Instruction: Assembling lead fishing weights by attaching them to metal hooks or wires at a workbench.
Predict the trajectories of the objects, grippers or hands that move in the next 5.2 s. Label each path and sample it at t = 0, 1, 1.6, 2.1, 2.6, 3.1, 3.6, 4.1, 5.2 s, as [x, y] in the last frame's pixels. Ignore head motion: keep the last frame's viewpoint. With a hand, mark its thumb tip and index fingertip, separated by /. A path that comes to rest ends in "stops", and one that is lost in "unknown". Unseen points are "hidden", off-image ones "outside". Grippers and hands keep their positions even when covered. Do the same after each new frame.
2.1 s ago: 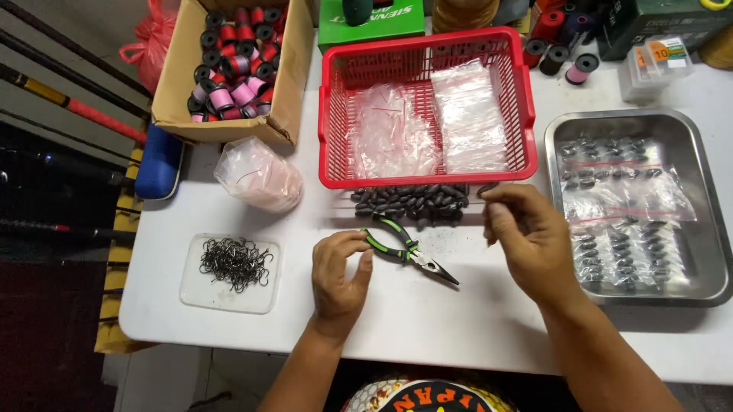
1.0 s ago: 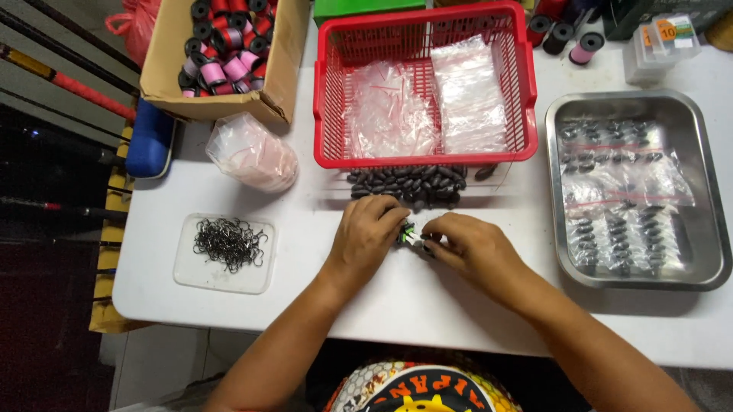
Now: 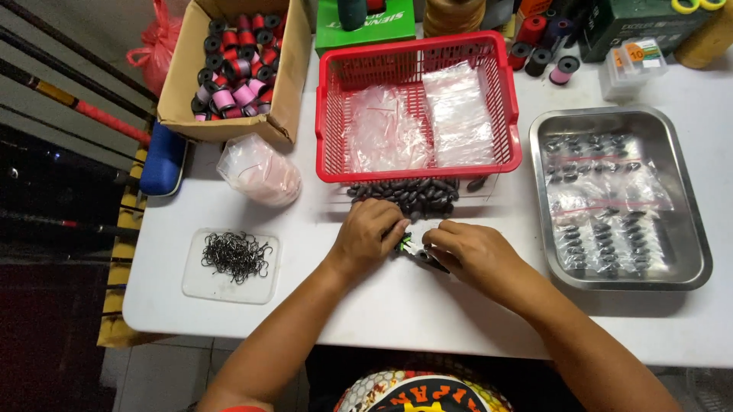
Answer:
right hand: [437, 250]/[431, 247] [428, 250]/[423, 257] [437, 235]/[433, 239] [430, 251]/[427, 258] [424, 245]/[425, 252] [419, 245]/[419, 253] [424, 244]/[422, 252] [424, 246]/[419, 248] [436, 240]/[426, 225]

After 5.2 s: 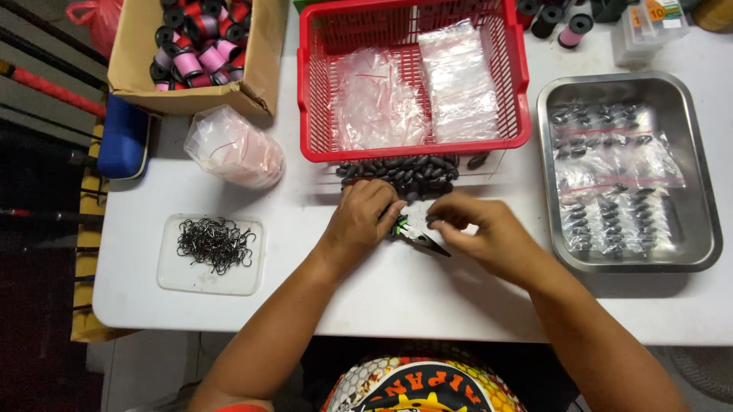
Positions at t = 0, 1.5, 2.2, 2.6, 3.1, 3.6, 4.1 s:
oval lead fishing weight: [432, 220] hidden hidden hidden [447, 198] [522, 167] hidden
right hand: [435, 226]/[424, 210] [442, 236]/[423, 235] [426, 239]/[417, 245] [427, 238]/[416, 240] [451, 210]/[443, 190] [527, 175]/[518, 158] [431, 230]/[417, 234]

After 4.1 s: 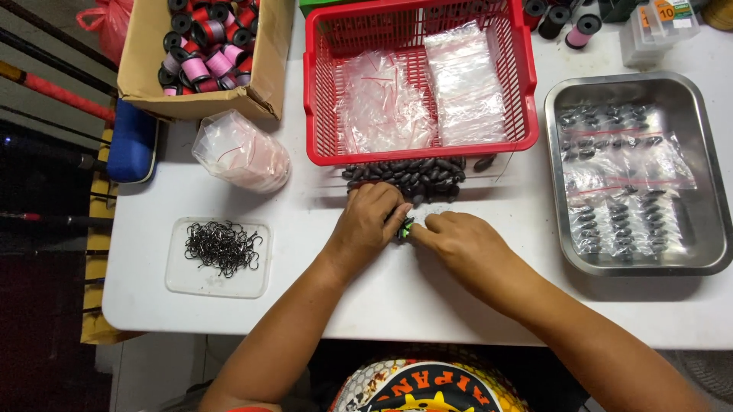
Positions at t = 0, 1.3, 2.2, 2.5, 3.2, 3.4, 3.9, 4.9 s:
oval lead fishing weight: hidden hidden [465, 209] [476, 199] [455, 207] hidden hidden hidden
right hand: [438, 233]/[423, 237] [434, 240]/[423, 246] [471, 218]/[464, 202] [481, 206]/[472, 191] [458, 212]/[450, 203] [437, 233]/[432, 234] [425, 231]/[422, 240] [444, 240]/[434, 247]

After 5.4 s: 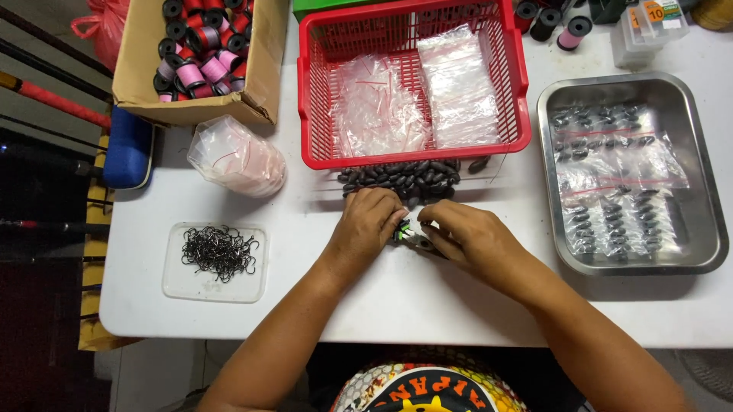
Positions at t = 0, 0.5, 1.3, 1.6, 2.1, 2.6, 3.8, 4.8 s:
right hand: [429, 231]/[420, 222] [429, 226]/[421, 211] [433, 221]/[420, 212] [433, 223]/[423, 212] [423, 231]/[416, 228] [420, 235]/[421, 242] [432, 241]/[419, 248] [431, 241]/[416, 246]

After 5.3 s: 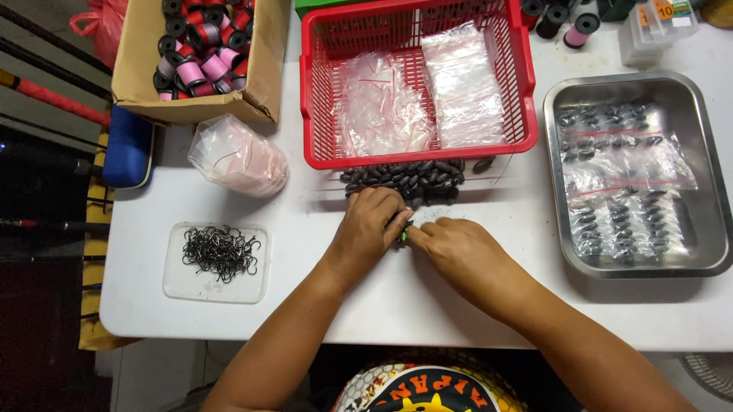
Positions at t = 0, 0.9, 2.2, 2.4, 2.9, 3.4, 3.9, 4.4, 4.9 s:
green and black needle-nose pliers: [404, 235] [403, 234] [400, 212] [400, 212] [407, 231] stops
oval lead fishing weight: hidden hidden [474, 178] [465, 187] [438, 219] [418, 240] hidden hidden hidden
left hand: [413, 212]/[399, 216] [411, 213]/[401, 216] [481, 215]/[476, 167] [441, 213]/[442, 185] [410, 214]/[409, 202] [409, 212]/[409, 206] stops
right hand: [436, 238]/[418, 241] [421, 236]/[416, 243] [480, 178]/[471, 169] [466, 191]/[462, 180] [440, 230]/[429, 220] [428, 245]/[425, 246] [424, 239]/[423, 244] [429, 237]/[421, 246] [431, 235]/[420, 244]

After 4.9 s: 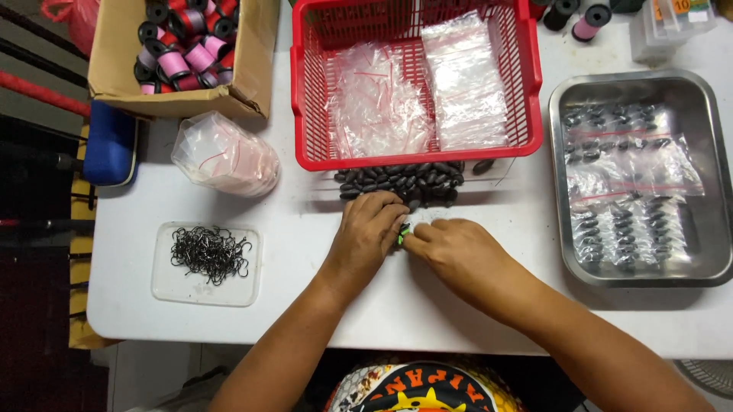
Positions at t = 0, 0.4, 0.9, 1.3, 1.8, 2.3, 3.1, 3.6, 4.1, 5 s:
oval lead fishing weight: hidden [415, 223] [441, 201] [438, 209] [416, 237] hidden hidden hidden [480, 190] [473, 192]
left hand: [405, 217]/[407, 213] [404, 216]/[407, 208] [431, 239]/[431, 203] [428, 237]/[430, 201] [398, 211]/[403, 186] [399, 210]/[402, 191] [398, 210]/[403, 194] [398, 210]/[402, 193] [461, 220]/[463, 186] [466, 222]/[471, 183]
right hand: [430, 241]/[418, 249] [423, 228]/[410, 221] [448, 204]/[439, 190] [440, 212]/[436, 199] [425, 240]/[412, 233] [424, 243]/[417, 246] [423, 246]/[418, 253] [422, 246]/[424, 253] [487, 178]/[471, 187] [480, 183]/[462, 195]

